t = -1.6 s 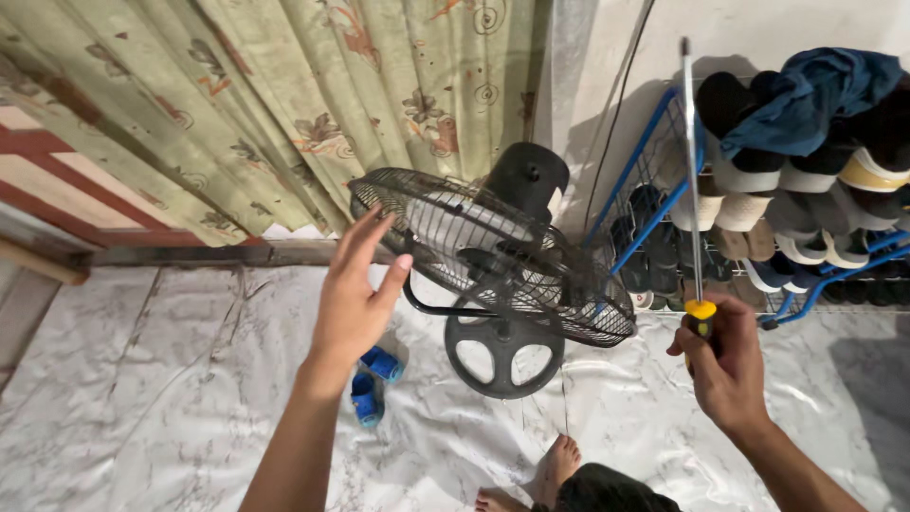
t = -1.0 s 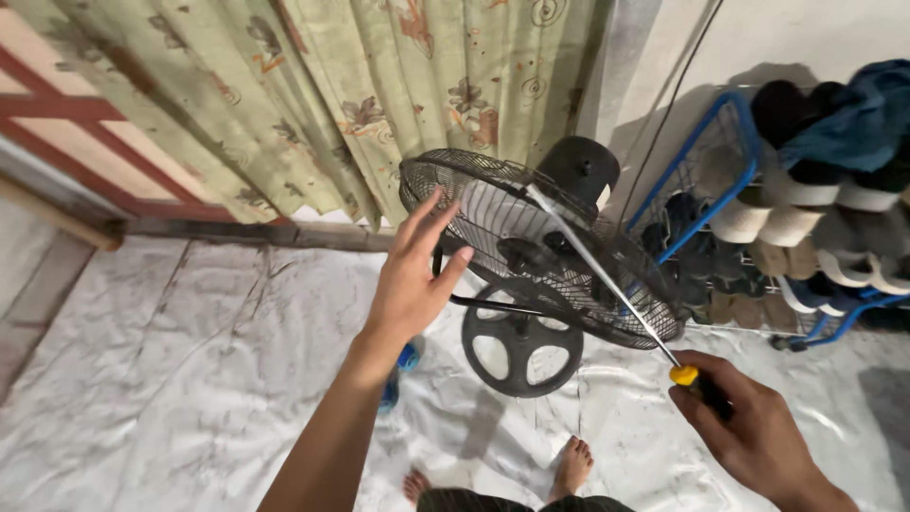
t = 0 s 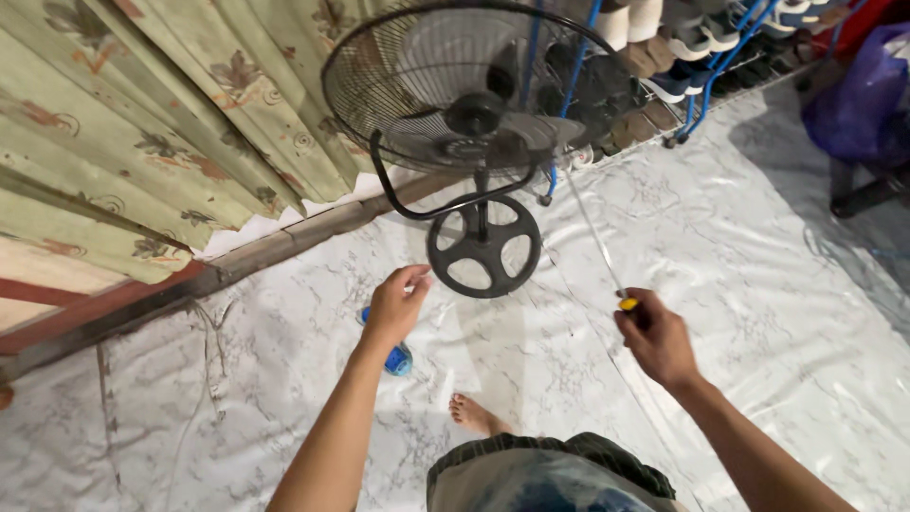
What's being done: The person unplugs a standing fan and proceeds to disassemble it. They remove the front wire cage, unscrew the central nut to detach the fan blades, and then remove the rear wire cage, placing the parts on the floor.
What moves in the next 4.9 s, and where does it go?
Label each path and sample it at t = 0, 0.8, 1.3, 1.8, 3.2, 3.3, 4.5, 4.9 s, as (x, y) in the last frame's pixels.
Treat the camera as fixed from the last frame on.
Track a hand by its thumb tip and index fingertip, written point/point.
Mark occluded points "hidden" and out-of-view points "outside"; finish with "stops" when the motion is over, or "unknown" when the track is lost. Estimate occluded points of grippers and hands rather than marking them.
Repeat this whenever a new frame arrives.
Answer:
yellow and black screwdriver: (609, 266) (559, 299) (463, 287) (432, 310) outside outside outside outside
right hand: (618, 314)/(622, 296) (568, 323)/(573, 316) (485, 320)/(493, 313) (440, 331)/(450, 328) (680, 2)/outside outside outside outside

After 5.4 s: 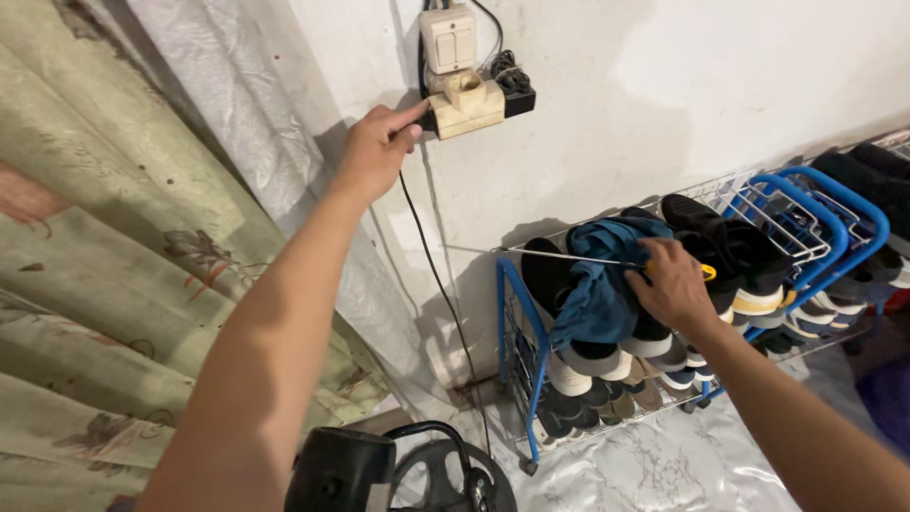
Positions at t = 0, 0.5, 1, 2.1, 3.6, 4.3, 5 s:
yellow and black screwdriver: (619, 263) (593, 267) (593, 267) (593, 267) hidden hidden hidden
black standing fan: (377, 479) (377, 479) (377, 479) (377, 479) (350, 502) stops
black power plug with cord: (422, 122) (467, 260) (168, 358) hidden hidden hidden hidden
left hand: (417, 132)/(422, 102) (487, 251)/(485, 220) (184, 358)/(183, 349) outside outside outside outside
right hand: (627, 272)/(642, 237) (471, 304)/(469, 272) (387, 439)/(376, 429) outside outside outside outside

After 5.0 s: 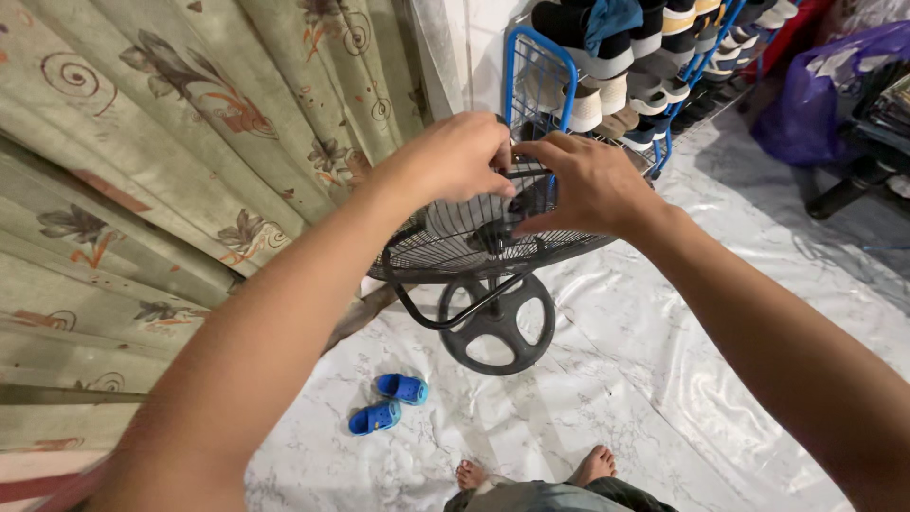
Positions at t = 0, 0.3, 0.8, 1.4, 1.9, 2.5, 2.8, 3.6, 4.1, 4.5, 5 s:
black standing fan: (498, 225) (498, 227) (500, 221) (502, 210) (498, 202) (498, 198) (497, 201) (497, 204) (494, 204) (519, 201) (483, 200)
left hand: (507, 195)/(496, 168) (505, 198)/(491, 176) (502, 194)/(494, 161) (631, 205)/(633, 126) (612, 198)/(605, 135) (598, 205)/(603, 136) (599, 204)/(606, 138) (600, 210)/(603, 145) (603, 215)/(611, 146) (593, 185)/(575, 123) (356, 227)/(353, 210)
right hand: (518, 237)/(518, 147) (518, 240)/(516, 154) (554, 221)/(568, 131) (643, 193)/(636, 176) (616, 184)/(622, 181) (616, 186)/(621, 183) (608, 190)/(617, 184) (614, 186)/(619, 186) (615, 185)/(627, 183) (639, 146)/(630, 135) (395, 221)/(380, 160)

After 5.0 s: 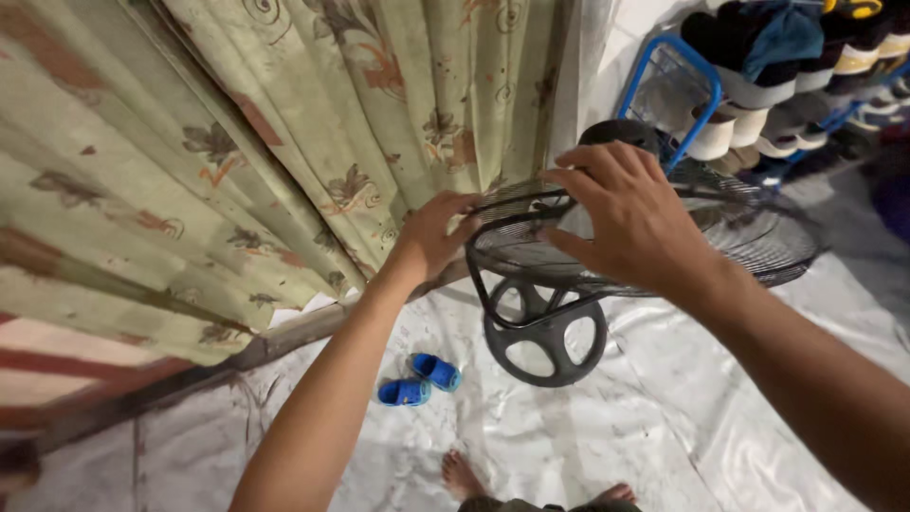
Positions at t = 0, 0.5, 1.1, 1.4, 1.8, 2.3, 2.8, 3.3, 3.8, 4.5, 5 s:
black standing fan: (626, 235) (581, 221) (579, 224) (574, 224) (577, 225) (569, 232) (615, 232) (595, 232) (597, 231) (612, 226) (563, 216)
left hand: (477, 221)/(476, 203) (489, 240)/(486, 209) (494, 245)/(490, 211) (493, 247)/(488, 214) (484, 251)/(491, 202) (511, 265)/(522, 254) (506, 256)/(520, 254) (503, 266)/(503, 255) (503, 270)/(500, 259) (498, 269)/(498, 260) (496, 245)/(498, 219)
right hand: (545, 235)/(551, 170) (505, 264)/(500, 198) (510, 271)/(502, 205) (512, 271)/(506, 206) (511, 270)/(506, 201) (524, 277)/(507, 204) (534, 273)/(509, 209) (530, 275)/(505, 215) (538, 281)/(513, 221) (543, 282)/(513, 219) (518, 276)/(521, 195)

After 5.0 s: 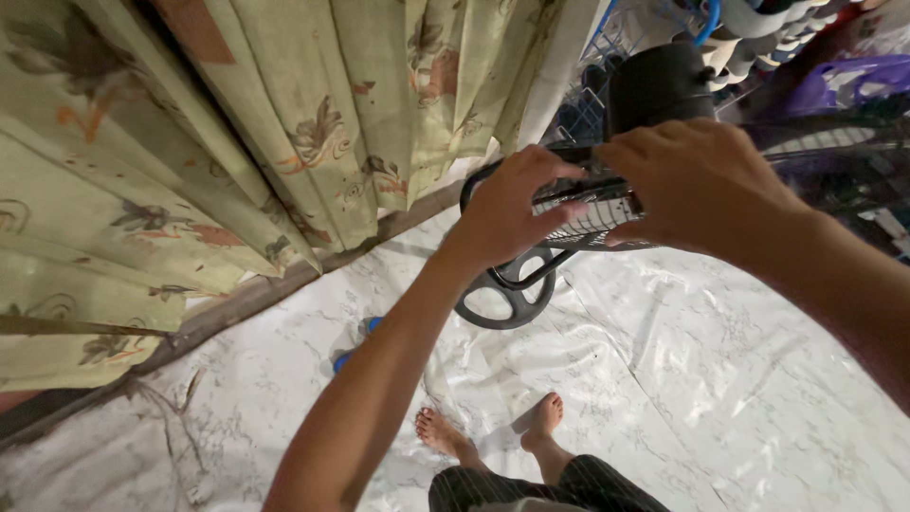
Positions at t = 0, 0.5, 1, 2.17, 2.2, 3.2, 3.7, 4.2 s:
black standing fan: (675, 174) (711, 178) (731, 184) (733, 186) (734, 187) (732, 191) (781, 216) (813, 225)
left hand: (578, 212)/(572, 178) (588, 214)/(574, 180) (584, 211)/(570, 181) (569, 173)/(561, 178) (571, 173)/(562, 179) (552, 178)/(552, 176) (808, 206)/(783, 157) (862, 163)/(829, 145)
right hand: (603, 248)/(604, 146) (615, 244)/(610, 169) (614, 250)/(598, 157) (603, 251)/(611, 171) (603, 252)/(611, 172) (597, 248)/(604, 170) (793, 273)/(890, 117) (809, 258)/(866, 142)

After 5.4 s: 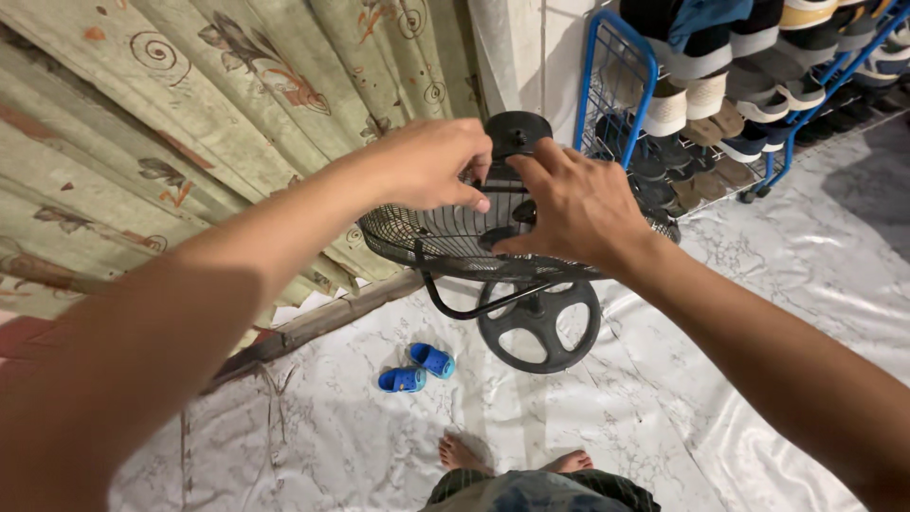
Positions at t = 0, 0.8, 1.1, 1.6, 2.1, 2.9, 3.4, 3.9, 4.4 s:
black standing fan: (512, 228) (505, 222) (481, 227) (456, 218) (463, 221) (504, 232) (499, 212) (504, 217) (513, 216)
left hand: (481, 211)/(468, 179) (471, 205)/(477, 165) (393, 249)/(338, 174) (433, 247)/(461, 152) (451, 242)/(476, 158) (446, 253)/(468, 145) (576, 266)/(614, 215) stops
right hand: (500, 253)/(519, 160) (512, 257)/(529, 154) (495, 244)/(500, 165) (472, 217)/(517, 185) (490, 225)/(556, 198) (673, 257)/(684, 238) (636, 256)/(653, 246) (618, 256)/(646, 243) (636, 259)/(652, 229)

